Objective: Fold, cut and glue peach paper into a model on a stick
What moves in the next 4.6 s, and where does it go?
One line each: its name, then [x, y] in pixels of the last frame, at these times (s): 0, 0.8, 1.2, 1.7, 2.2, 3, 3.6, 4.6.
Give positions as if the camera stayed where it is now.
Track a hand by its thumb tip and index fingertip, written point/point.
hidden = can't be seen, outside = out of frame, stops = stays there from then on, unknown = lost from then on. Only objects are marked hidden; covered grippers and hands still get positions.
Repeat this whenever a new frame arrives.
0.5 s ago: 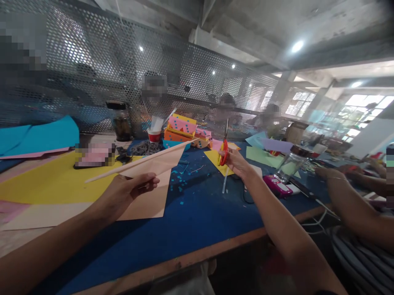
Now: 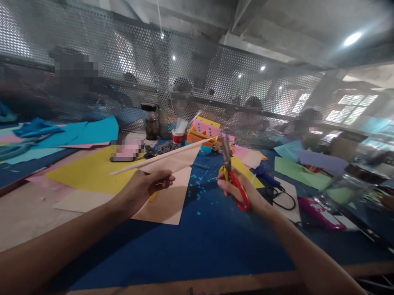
folded peach paper with rolled edge: [171, 160] [164, 152] [169, 158] [172, 159] stops
red and yellow scissors: [231, 172] [196, 196] [193, 200] [191, 202] stops
left hand: [172, 171]/[171, 175] [164, 164]/[163, 166] [172, 170]/[172, 173] [174, 172]/[174, 176] stops
right hand: [215, 182]/[220, 181] [187, 202]/[203, 211] [184, 204]/[201, 212] [183, 207]/[202, 214] [188, 207]/[202, 216] stops

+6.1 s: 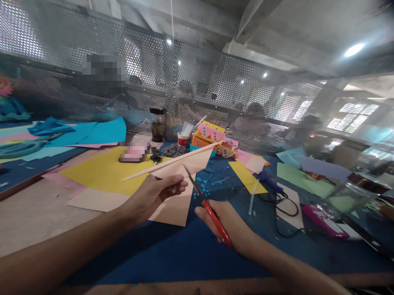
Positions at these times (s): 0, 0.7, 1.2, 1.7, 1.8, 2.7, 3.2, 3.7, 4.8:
folded peach paper with rolled edge: [181, 163] [176, 160] [179, 160] [182, 165] [183, 165] [193, 178] [198, 187] [207, 204] [203, 244]
red and yellow scissors: [207, 206] [211, 205] [240, 177] [235, 173] [234, 172] [239, 177] stops
left hand: [186, 176]/[184, 180] [182, 171]/[181, 175] [180, 171]/[181, 175] [183, 176]/[183, 180] [183, 176]/[184, 181] [193, 190]/[193, 194] [197, 200]/[194, 206] [205, 220]/[203, 225] [191, 290]/outside
right hand: [196, 212]/[209, 221] [198, 216]/[213, 223] [235, 182]/[243, 185] [235, 173]/[238, 169] [234, 173]/[237, 168] [203, 185]/[200, 185] [219, 202]/[225, 203] [225, 220]/[224, 217] [221, 260]/[220, 256]

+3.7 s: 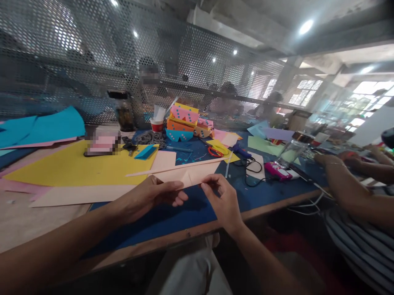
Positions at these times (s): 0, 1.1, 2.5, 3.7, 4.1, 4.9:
folded peach paper with rolled edge: [186, 174] [188, 205] [191, 200] stops
left hand: [185, 184]/[185, 191] [181, 234]/[169, 252] [181, 209]/[192, 207] [182, 209]/[191, 209] [183, 210]/[191, 209] [192, 204]/[190, 207]
right hand: [203, 182]/[202, 181] [203, 212]/[203, 210] [200, 215]/[200, 213] [201, 213]/[199, 218] [200, 212]/[200, 217] [200, 210]/[198, 209]

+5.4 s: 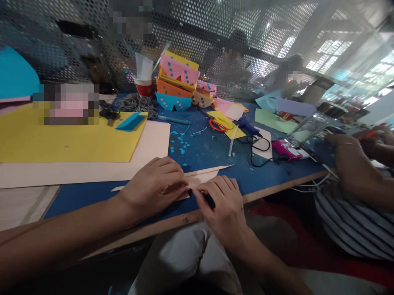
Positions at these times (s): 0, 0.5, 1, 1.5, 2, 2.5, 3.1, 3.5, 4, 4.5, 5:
left hand: [188, 184]/[186, 187] [181, 185]/[184, 189] [177, 187]/[186, 192] [177, 189]/[187, 191] stops
right hand: [196, 189]/[198, 194] [199, 185]/[200, 194] [202, 187]/[201, 195] [203, 187]/[202, 195] [204, 188]/[202, 195] [204, 188]/[201, 194] [204, 187]/[201, 194] [203, 188]/[201, 195] [201, 186]/[199, 190] stops

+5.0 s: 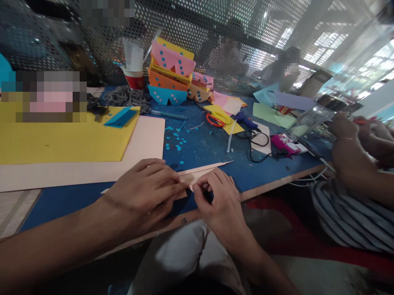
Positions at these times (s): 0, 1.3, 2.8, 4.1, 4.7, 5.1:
left hand: [173, 191]/[190, 189] [176, 191]/[187, 193] [174, 194]/[189, 193] [168, 192]/[185, 190] [165, 196]/[187, 193] [166, 196]/[185, 194]
right hand: [198, 185]/[198, 191] [198, 184]/[197, 190] [210, 193]/[192, 191] [207, 199]/[190, 190] [191, 195]/[183, 183] [197, 203]/[190, 189]

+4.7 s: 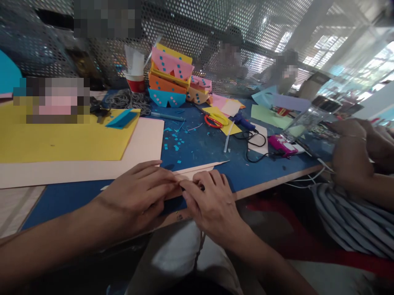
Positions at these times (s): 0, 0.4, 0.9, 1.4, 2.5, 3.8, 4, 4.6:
folded peach paper with rolled edge: [182, 175] [183, 177] [184, 178] [183, 178] [186, 180] [205, 175] [200, 168] [193, 171]
left hand: [162, 193]/[183, 191] [163, 194]/[182, 192] [165, 193]/[182, 191] [164, 192]/[182, 192] [167, 191]/[183, 191] [165, 175]/[178, 160] [170, 180]/[183, 174] [179, 178]/[182, 182]
right hand: [188, 193]/[180, 181] [193, 201]/[187, 187] [194, 204]/[189, 192] [186, 204]/[184, 185] [213, 190]/[204, 184] [229, 172]/[223, 169] [223, 168]/[219, 165] [216, 171]/[212, 167]

